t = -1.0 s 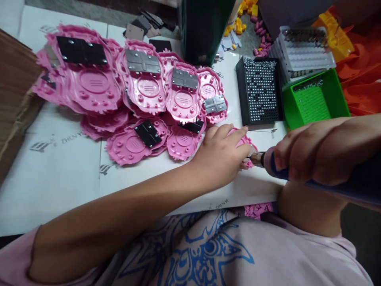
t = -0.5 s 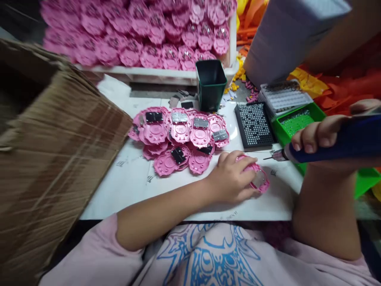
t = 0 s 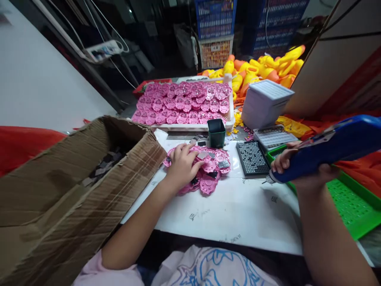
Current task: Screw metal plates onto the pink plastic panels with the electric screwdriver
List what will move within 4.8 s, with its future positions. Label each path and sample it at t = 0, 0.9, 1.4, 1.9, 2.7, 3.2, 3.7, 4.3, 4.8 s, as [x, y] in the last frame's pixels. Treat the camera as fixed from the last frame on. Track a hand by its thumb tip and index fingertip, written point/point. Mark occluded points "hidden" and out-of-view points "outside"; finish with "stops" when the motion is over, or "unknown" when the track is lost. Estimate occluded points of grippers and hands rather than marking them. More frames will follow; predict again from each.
blue electric screwdriver: [327, 149] [330, 146] [327, 146] [329, 146] [326, 145] [330, 139] [314, 146] [313, 154] [313, 155]
pink plastic panel: hidden hidden hidden hidden [242, 163] [239, 209] stops
left hand: [202, 161]/[200, 156] [214, 113]/[210, 111] [217, 112]/[213, 110] [216, 104]/[213, 105] [246, 146]/[244, 147] [245, 192]/[247, 196] [233, 195]/[236, 198] [235, 202]/[232, 204] [238, 206]/[239, 204]
right hand: [331, 167]/[292, 147] [320, 166]/[289, 142] [315, 165]/[287, 143] [318, 163]/[289, 143] [314, 160]/[293, 144] [309, 149]/[290, 137] [317, 155]/[288, 133] [322, 156]/[302, 142] [320, 156]/[299, 140]

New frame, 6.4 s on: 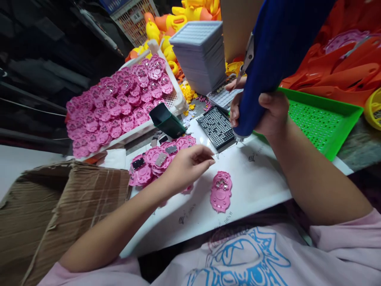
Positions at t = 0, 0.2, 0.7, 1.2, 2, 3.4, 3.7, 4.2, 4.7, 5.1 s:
blue electric screwdriver: [277, 52] [279, 49] [273, 60] [269, 71] [267, 71] [255, 84] [252, 89] [233, 115] [240, 110] [243, 113]
black rectangular plate: hidden hidden hidden hidden hidden [225, 189] [223, 184] stops
left hand: [213, 161]/[214, 159] [201, 146]/[201, 144] [164, 120]/[165, 121] [170, 176]/[172, 175] [168, 138]/[167, 137] [225, 191]/[228, 194] [222, 188]/[228, 188] [220, 185]/[224, 186] stops
right hand: [258, 97]/[235, 87] [258, 97]/[236, 88] [255, 101]/[235, 90] [255, 105]/[238, 94] [259, 104]/[234, 97] [257, 102]/[227, 96] [260, 99]/[229, 92] [242, 110]/[222, 101] [249, 103]/[229, 97] [257, 102]/[232, 91]

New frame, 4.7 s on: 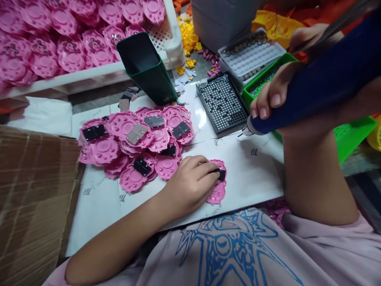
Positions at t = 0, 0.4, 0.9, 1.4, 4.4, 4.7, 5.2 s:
blue electric screwdriver: [330, 81] [312, 90] [333, 78] [351, 11] [258, 147] [250, 143] [226, 143]
pink plastic panel: [215, 182] [215, 182] [215, 182] [215, 182] [218, 173] stops
black rectangular plate: [218, 174] [218, 173] [218, 173] [219, 168] [216, 163] stops
left hand: [216, 180]/[220, 177] [216, 179]/[220, 177] [215, 177]/[218, 178] [214, 171]/[217, 174] [224, 201]/[217, 168] [221, 194]/[217, 168] [221, 194]/[217, 168]

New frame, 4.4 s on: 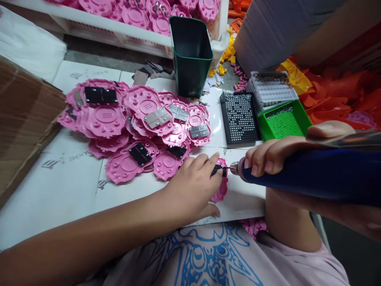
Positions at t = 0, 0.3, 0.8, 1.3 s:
blue electric screwdriver: [327, 175] [321, 169] [309, 164] outside
left hand: [218, 210]/[219, 175] [215, 202]/[218, 175] stops

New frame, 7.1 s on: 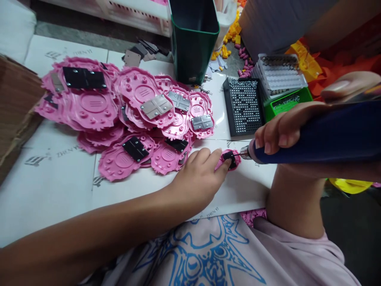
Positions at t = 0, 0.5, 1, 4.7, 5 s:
blue electric screwdriver: [330, 135] [349, 115] [362, 101] [321, 125] [319, 128]
pink plastic panel: [226, 161] [227, 163] [228, 167] [234, 177] [81, 188]
black rectangular plate: [229, 160] [230, 162] [231, 167] [237, 175] [101, 181]
left hand: [220, 174]/[228, 161] [216, 173]/[228, 163] [223, 176]/[229, 168] [230, 186]/[235, 174] [122, 199]/[79, 160]

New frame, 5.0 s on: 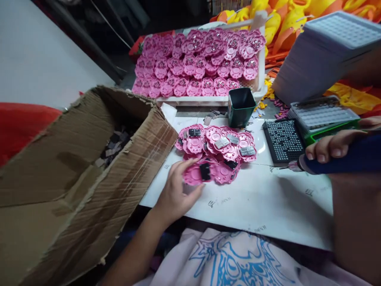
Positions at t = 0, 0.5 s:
pink plastic panel: [199, 172] [178, 164]
black rectangular plate: [205, 171] [180, 162]
left hand: [207, 184]/[204, 160] [180, 171]/[174, 156]
right hand: outside/[364, 125] outside/[362, 133]

